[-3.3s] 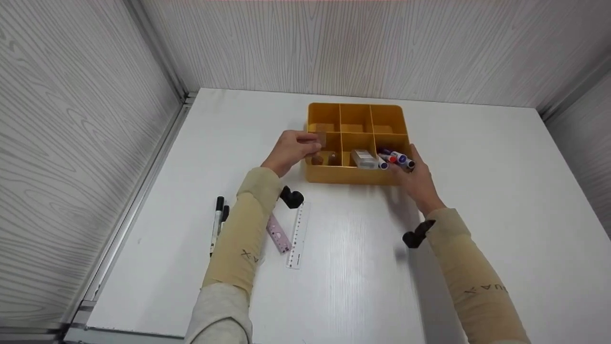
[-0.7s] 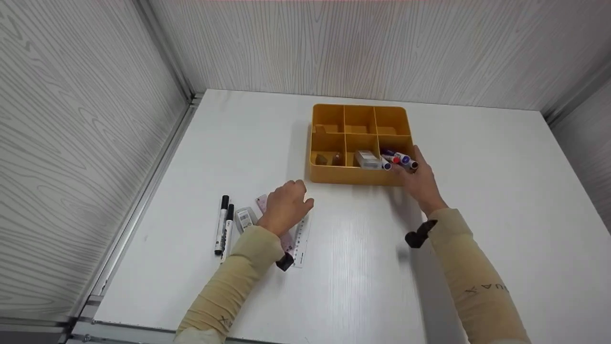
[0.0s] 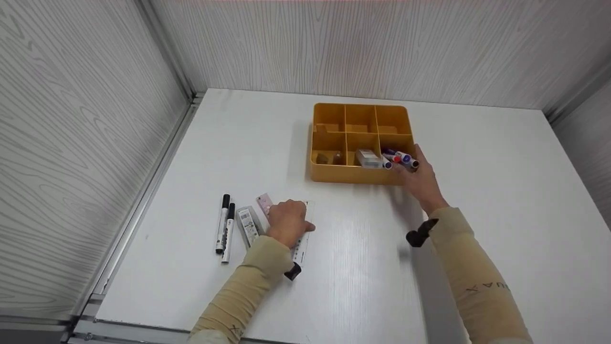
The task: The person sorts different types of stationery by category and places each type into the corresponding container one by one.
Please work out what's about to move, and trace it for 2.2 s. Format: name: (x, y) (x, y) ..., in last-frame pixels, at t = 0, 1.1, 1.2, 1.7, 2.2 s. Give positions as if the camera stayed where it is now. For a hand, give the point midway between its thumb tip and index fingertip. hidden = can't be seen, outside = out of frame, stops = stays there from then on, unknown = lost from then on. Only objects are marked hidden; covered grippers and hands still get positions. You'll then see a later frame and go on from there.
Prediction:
clear ruler with black markings: (303, 237) (311, 231) (314, 230) (322, 226) (322, 207)
left hand: (304, 221) (309, 215) (310, 215) (321, 210) (322, 190)

